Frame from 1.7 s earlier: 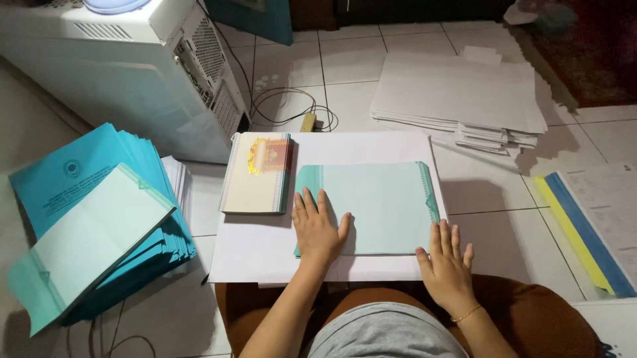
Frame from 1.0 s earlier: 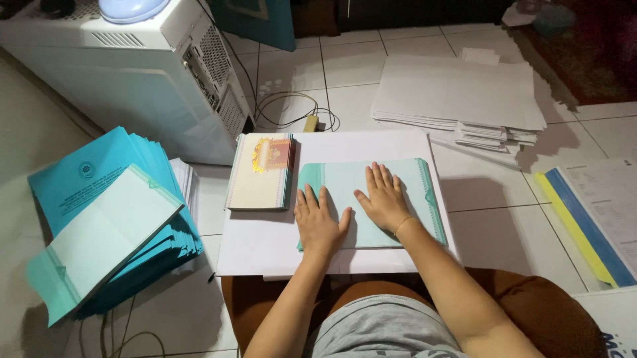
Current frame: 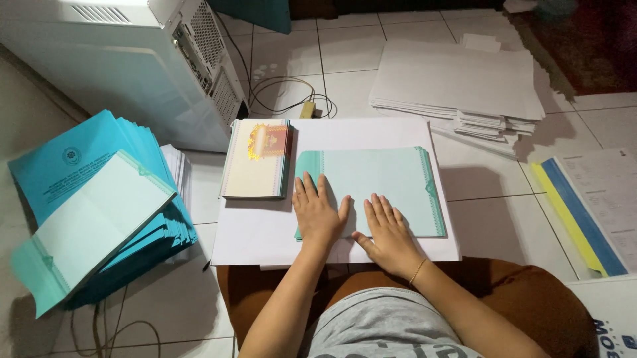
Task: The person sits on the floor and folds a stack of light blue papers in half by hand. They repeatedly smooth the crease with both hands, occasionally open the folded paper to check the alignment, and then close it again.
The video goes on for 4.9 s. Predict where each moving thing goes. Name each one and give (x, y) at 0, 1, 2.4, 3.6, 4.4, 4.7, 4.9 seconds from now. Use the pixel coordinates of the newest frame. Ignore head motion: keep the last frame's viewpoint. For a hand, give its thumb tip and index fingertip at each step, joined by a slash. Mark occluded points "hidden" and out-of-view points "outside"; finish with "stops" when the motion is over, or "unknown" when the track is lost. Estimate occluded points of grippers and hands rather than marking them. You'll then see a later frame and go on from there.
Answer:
left hand: (351, 197)/(320, 178) (351, 199)/(319, 177) (353, 178)/(323, 154) (370, 224)/(348, 193) (359, 209)/(341, 180) (348, 180)/(324, 156) (367, 249)/(354, 209)
right hand: (351, 234)/(365, 203) (407, 217)/(427, 197) (375, 225)/(383, 196) stops

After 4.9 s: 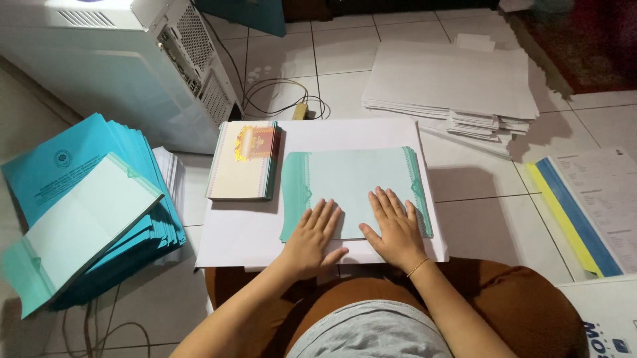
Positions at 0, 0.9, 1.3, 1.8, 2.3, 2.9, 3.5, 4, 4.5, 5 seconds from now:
left hand: (350, 250)/(339, 210) (335, 203)/(316, 175) (353, 224)/(330, 192) (334, 167)/(306, 149) (332, 182)/(308, 160) (343, 212)/(316, 186) stops
right hand: (360, 225)/(369, 196) (361, 225)/(371, 195) (360, 226)/(370, 195) (360, 225)/(371, 195) (360, 226)/(370, 195) (346, 207)/(358, 181) (347, 245)/(351, 213) (347, 205)/(355, 179) (338, 168)/(352, 149) (392, 229)/(406, 205)

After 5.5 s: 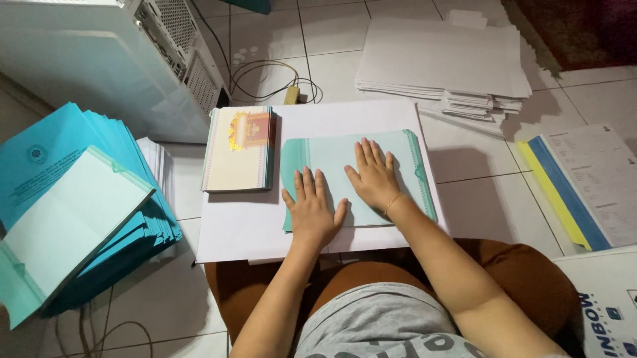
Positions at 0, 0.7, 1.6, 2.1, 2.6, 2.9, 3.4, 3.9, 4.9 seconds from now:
left hand: (346, 199)/(318, 173) (345, 199)/(317, 172) (345, 200)/(317, 173) (347, 199)/(317, 173) (338, 154)/(305, 132) (363, 235)/(363, 197) (368, 198)/(338, 166) (331, 163)/(300, 143) (343, 207)/(311, 179)
right hand: (344, 167)/(356, 145) (344, 156)/(356, 135) (346, 191)/(356, 164) (372, 212)/(388, 180) (369, 215)/(375, 187) stops

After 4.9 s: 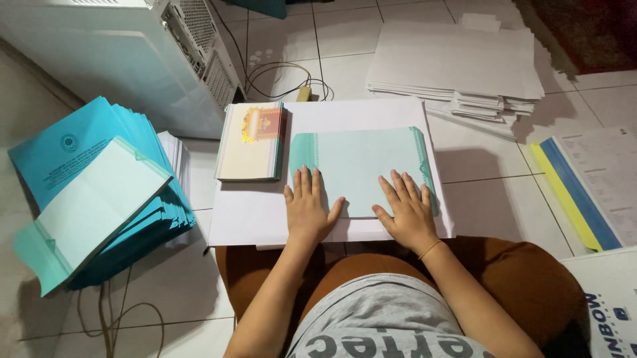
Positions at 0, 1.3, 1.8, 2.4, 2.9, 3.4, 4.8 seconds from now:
cream and teal folding card with pale blue inside: (250, 141) (326, 170) (362, 166) (368, 181) (369, 180) (368, 171) (362, 173)
left hand: (346, 198)/(316, 171) (313, 208)/(318, 199) (360, 210)/(347, 184) (357, 222)/(364, 198) (332, 210)/(333, 193) (341, 195)/(307, 168) (350, 179)/(323, 161)
right hand: (373, 207)/(380, 179) (359, 201)/(361, 175) (371, 210)/(388, 179) (356, 236)/(384, 180) (406, 206)/(427, 178) (424, 198)/(438, 188) (419, 203)/(408, 187)

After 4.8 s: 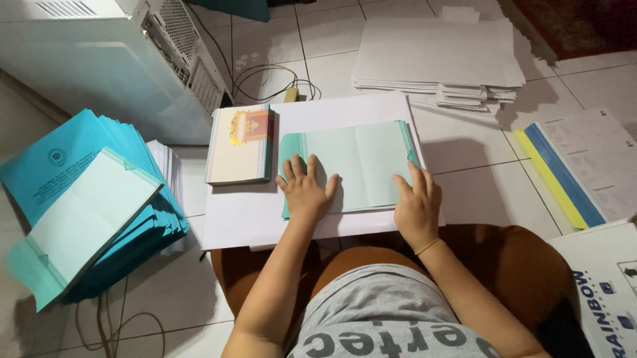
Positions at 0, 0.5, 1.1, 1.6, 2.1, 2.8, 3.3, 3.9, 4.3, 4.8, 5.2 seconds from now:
right hand: (407, 195)/(396, 179) (342, 156)/(348, 134) (333, 156)/(343, 134) (333, 178)/(340, 153) (342, 207)/(348, 177) (340, 154)/(351, 133) (342, 206)/(354, 179) (338, 206)/(342, 177) (337, 144)/(347, 126) (389, 214)/(397, 187) (341, 195)/(354, 167)

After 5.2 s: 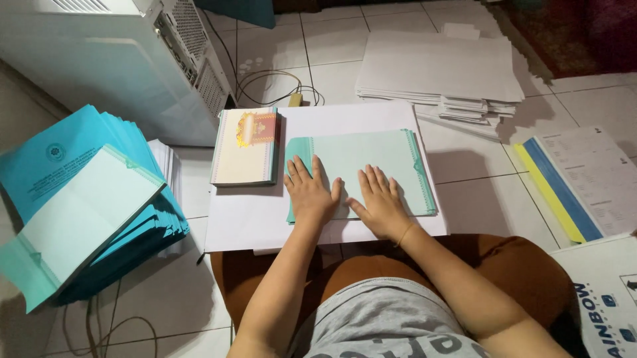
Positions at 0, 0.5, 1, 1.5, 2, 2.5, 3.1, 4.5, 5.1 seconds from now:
left hand: (341, 178)/(314, 159) (340, 179)/(313, 159) (340, 180)/(313, 160) (340, 181)/(313, 160) (340, 180)/(313, 161) (339, 180)/(310, 160) (321, 141)/(291, 127) (333, 150)/(305, 129) (338, 190)/(308, 161)
right hand: (347, 199)/(360, 173) (345, 209)/(358, 180) (338, 160)/(354, 140) (341, 198)/(352, 171) (348, 215)/(356, 183) (389, 205)/(418, 185) (390, 209)/(420, 182) (390, 207)/(420, 180) (389, 207)/(411, 182)

